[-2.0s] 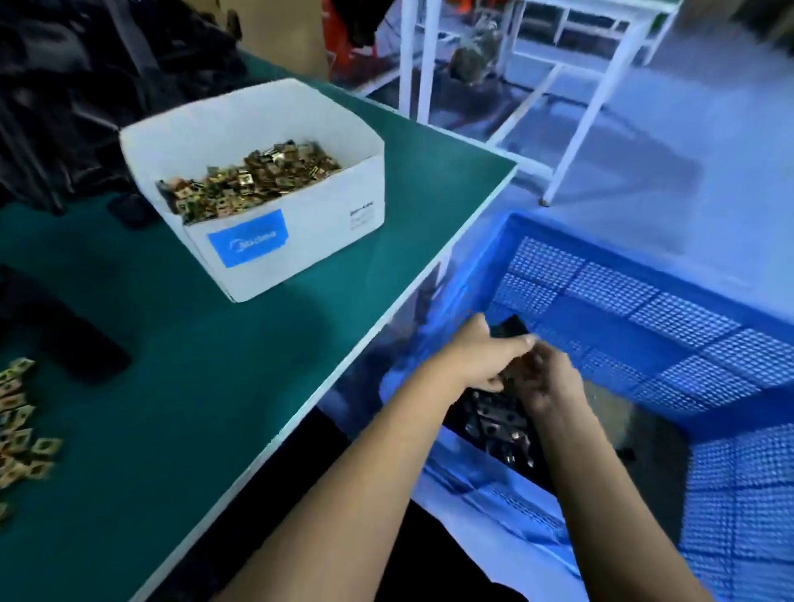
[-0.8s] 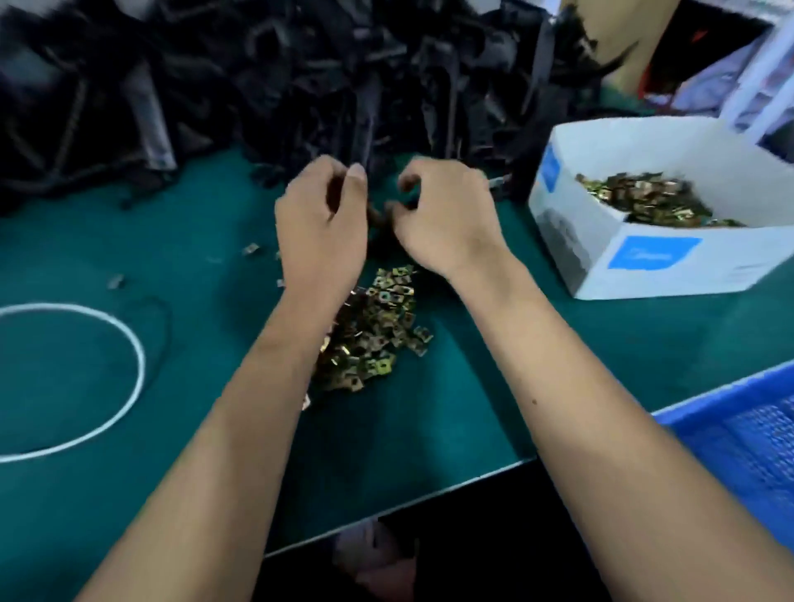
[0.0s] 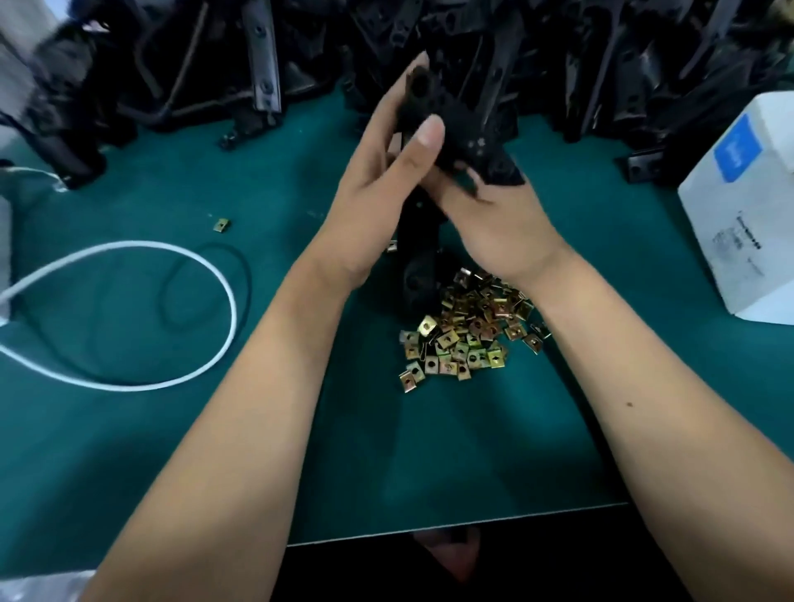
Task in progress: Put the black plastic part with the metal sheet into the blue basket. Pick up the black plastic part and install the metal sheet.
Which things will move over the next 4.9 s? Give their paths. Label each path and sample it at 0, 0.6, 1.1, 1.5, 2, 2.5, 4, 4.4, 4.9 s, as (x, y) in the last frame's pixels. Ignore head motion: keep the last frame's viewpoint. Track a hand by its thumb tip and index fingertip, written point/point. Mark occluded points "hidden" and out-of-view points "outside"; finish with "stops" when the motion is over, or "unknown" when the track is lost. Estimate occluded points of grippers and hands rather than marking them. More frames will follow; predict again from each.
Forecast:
black plastic bracket: (437, 161) (303, 204) (336, 220) (355, 223) (372, 227) (348, 222) (352, 230) (353, 232) (358, 229)
left hand: (440, 139)/(432, 91) (275, 118)/(313, 138) (366, 149)/(377, 146) (393, 225)/(396, 158) (423, 221)/(403, 180) (396, 210)/(380, 188) (397, 218)/(393, 171) (399, 221)/(394, 174) (410, 223)/(400, 178)
right hand: (423, 166)/(411, 126) (394, 363)/(393, 342) (412, 213)/(420, 225) (429, 207)/(420, 199) (423, 199)/(421, 208) (439, 195)/(438, 175) (432, 190)/(426, 175) (427, 194)/(425, 184) (428, 200)/(429, 192)

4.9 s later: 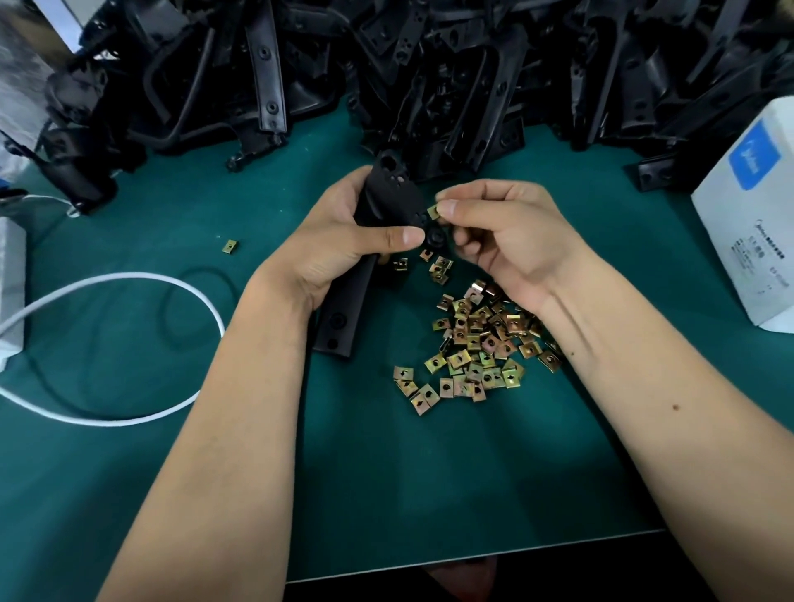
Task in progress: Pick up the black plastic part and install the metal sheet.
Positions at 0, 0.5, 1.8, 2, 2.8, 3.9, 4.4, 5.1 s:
black plastic bracket: (367, 246) (376, 242) (377, 250) (380, 251) (386, 253) (391, 243) (386, 251) outside
brass metal clip: (434, 212) (433, 208) (439, 239) (443, 240) (453, 242) (443, 206) (437, 209) hidden
brass metal clip: hidden hidden (442, 186) (439, 192) (444, 194) (414, 170) (410, 175) hidden
left hand: (421, 240)/(408, 195) (427, 237)/(409, 195) (410, 199)/(421, 201) (415, 199)/(428, 201) (425, 197)/(433, 210) (404, 181)/(409, 177) (400, 181)/(405, 170) outside
right hand: (438, 217)/(438, 208) (442, 211)/(438, 211) (450, 191)/(445, 181) (445, 195)/(440, 186) (447, 199)/(456, 185) (428, 207)/(440, 196) (420, 208)/(429, 219) outside

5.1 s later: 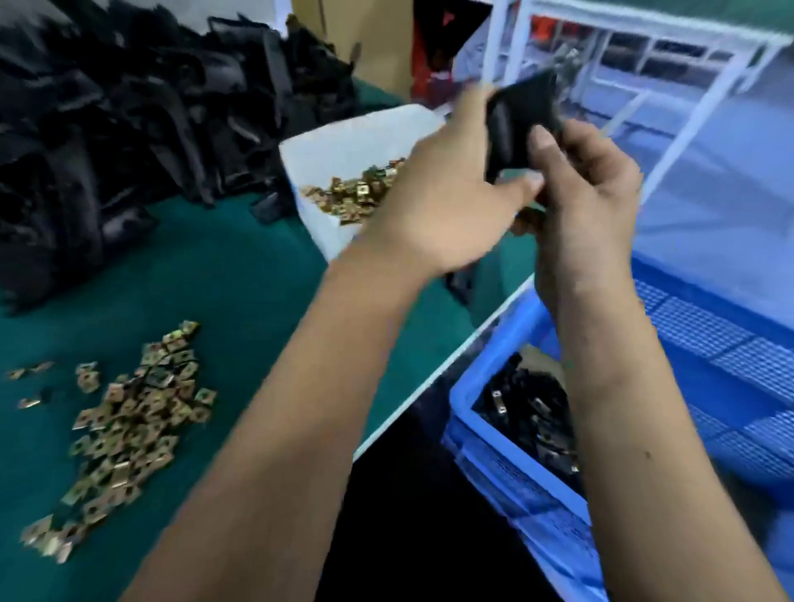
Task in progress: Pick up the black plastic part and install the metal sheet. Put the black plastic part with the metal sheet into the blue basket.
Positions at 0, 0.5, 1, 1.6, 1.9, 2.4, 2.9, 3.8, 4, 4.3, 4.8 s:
black plastic bracket: (509, 143) (599, 429) hidden hidden hidden hidden hidden hidden hidden hidden hidden
black plastic bracket: (43, 200) (43, 200) (43, 200) (43, 200) (43, 200) (9, 184) outside outside outside outside outside
brass metal clip: hidden hidden hidden hidden hidden hidden hidden (63, 358) (42, 345) (33, 349) (18, 351)
left hand: (535, 171)/(509, 100) (593, 427)/(570, 400) (612, 336)/(617, 331) (101, 225)/(123, 221) outside outside outside outside (25, 348)/outside (34, 357)/(1, 328) (16, 335)/(1, 333)
right hand: (533, 142)/(523, 146) (613, 443)/(604, 457) (617, 335)/(608, 339) (133, 214)/(142, 231) (100, 320)/(41, 274) (11, 274)/(19, 212) outside (63, 347)/(65, 354) (55, 330)/(51, 341) (47, 352)/(26, 341) (11, 380)/(30, 349)

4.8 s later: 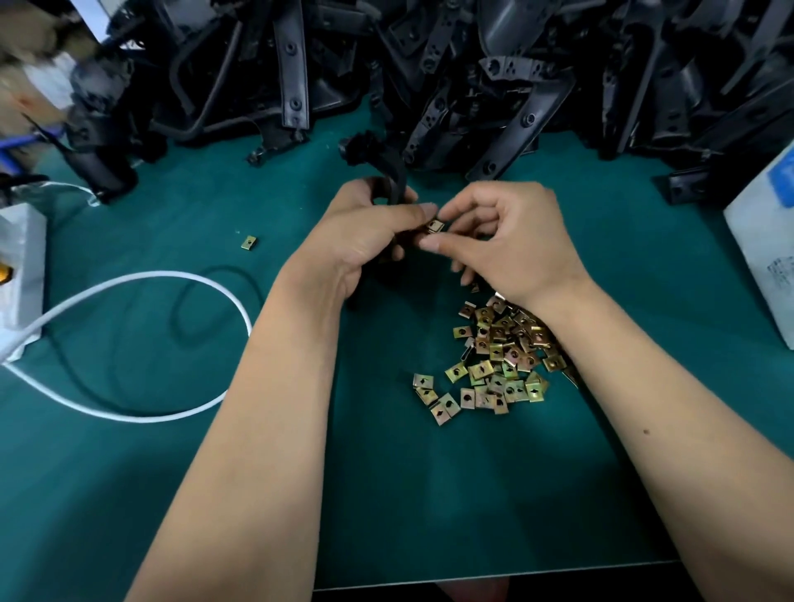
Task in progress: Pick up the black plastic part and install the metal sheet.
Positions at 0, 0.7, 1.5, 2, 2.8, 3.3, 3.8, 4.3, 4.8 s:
black plastic bracket: (388, 192) (351, 209) (424, 208) (424, 220) (433, 215) (436, 217) (452, 225) (440, 188) (417, 206)
brass metal clip: (435, 226) (485, 198) (459, 214) (454, 217) (461, 213) (462, 221) (459, 233) (452, 200) (434, 217)
left hand: (431, 210)/(413, 202) (404, 214)/(376, 198) (462, 232)/(404, 139) (457, 248)/(428, 157) (470, 246)/(434, 156) (468, 253)/(435, 155) (475, 271)/(447, 159) (477, 237)/(428, 124) (456, 252)/(425, 148)
right hand: (422, 247)/(439, 228) (491, 191)/(485, 211) (466, 211)/(452, 209) (463, 218)/(458, 216) (469, 213)/(481, 188) (471, 222)/(478, 193) (469, 234)/(480, 199) (472, 190)/(480, 174) (448, 255)/(456, 247)

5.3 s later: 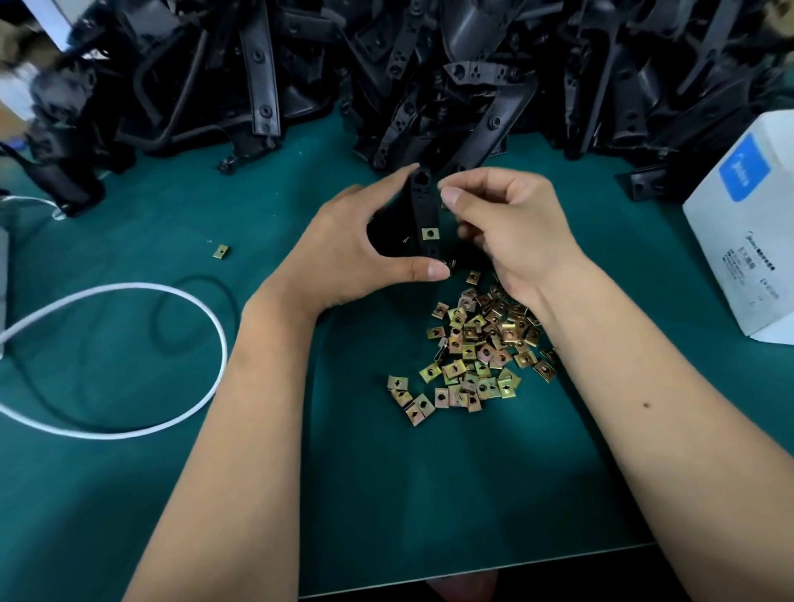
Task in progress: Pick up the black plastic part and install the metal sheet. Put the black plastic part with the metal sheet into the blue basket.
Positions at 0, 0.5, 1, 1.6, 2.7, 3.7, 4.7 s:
black plastic bracket: (407, 223) (411, 228) (420, 231) (426, 230) (421, 204) outside hidden
brass metal clip: (431, 233) (435, 239) (444, 243) hidden hidden hidden hidden
left hand: (447, 270)/(421, 162) (450, 277)/(424, 166) (460, 281)/(433, 170) (464, 279)/(421, 163) (426, 234)/(396, 137) outside (604, 199)/(595, 199)
right hand: (445, 198)/(441, 192) (445, 198)/(446, 200) (445, 203)/(453, 189) (453, 194)/(442, 216) (421, 221)/(455, 184) outside (631, 164)/(623, 159)

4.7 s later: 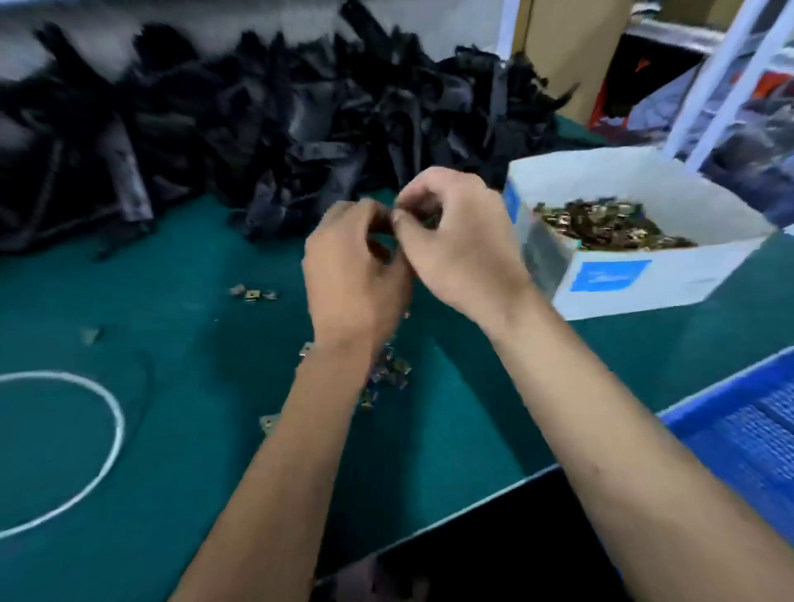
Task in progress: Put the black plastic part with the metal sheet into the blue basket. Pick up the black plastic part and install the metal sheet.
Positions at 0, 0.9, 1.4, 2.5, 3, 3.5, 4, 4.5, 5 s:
black plastic bracket: hidden (215, 268) (190, 289) (218, 322) stops
brass metal clip: hidden (294, 306) (305, 300) (277, 278) (276, 282) (276, 282) (278, 289) (278, 287) (265, 280)
left hand: (396, 238)/(390, 239) (158, 213)/(239, 212) (196, 266)/(205, 240) (251, 284)/(255, 263) (256, 294)/(254, 270) (257, 293)/(251, 274) (267, 298)/(256, 278) (269, 298)/(255, 277) (253, 279)/(245, 274)
right hand: (400, 212)/(397, 209) (259, 297)/(246, 293) (300, 305)/(307, 298) (289, 281)/(279, 256) (285, 285)/(287, 262) (287, 284)/(290, 258) (287, 290)/(289, 265) (289, 289)/(284, 292) (299, 256)/(289, 270)

